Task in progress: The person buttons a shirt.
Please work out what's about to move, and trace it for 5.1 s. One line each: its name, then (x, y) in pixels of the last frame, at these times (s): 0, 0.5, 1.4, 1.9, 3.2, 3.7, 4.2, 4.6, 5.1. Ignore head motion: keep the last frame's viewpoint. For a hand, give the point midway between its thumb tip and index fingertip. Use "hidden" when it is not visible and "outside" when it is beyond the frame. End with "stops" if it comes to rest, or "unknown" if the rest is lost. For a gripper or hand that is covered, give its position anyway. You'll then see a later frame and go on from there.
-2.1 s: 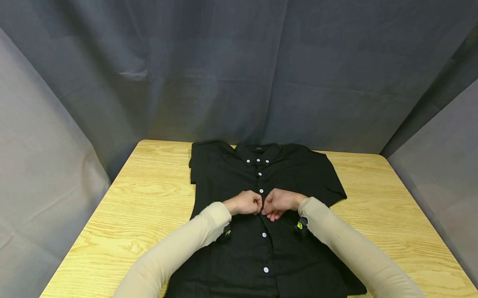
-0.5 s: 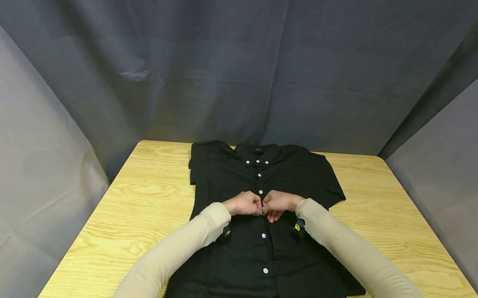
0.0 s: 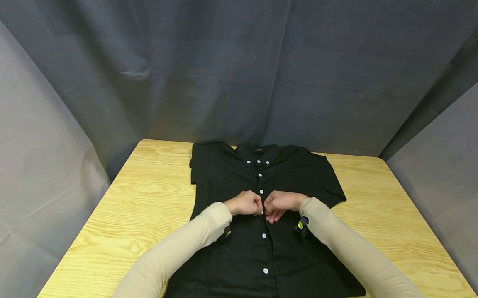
left hand: (267, 210) (265, 210) (267, 210) (265, 214) (264, 210) (264, 211) (262, 223) (267, 234) (266, 237)
right hand: (273, 212) (270, 214) (269, 212) (269, 213) (271, 214) (269, 213) (272, 221) (274, 230) (272, 235)

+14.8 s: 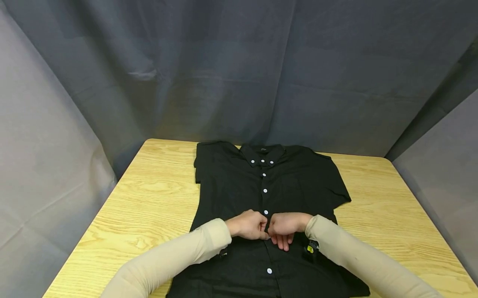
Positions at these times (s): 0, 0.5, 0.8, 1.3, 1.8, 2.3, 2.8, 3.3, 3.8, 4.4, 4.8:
left hand: (270, 233) (268, 233) (269, 232) (270, 231) (270, 231) (266, 239) (268, 259) (271, 265) (274, 271) stops
right hand: (280, 236) (276, 237) (277, 236) (279, 235) (278, 237) (280, 246) (280, 261) (281, 264) (284, 272) (286, 271) (287, 269)

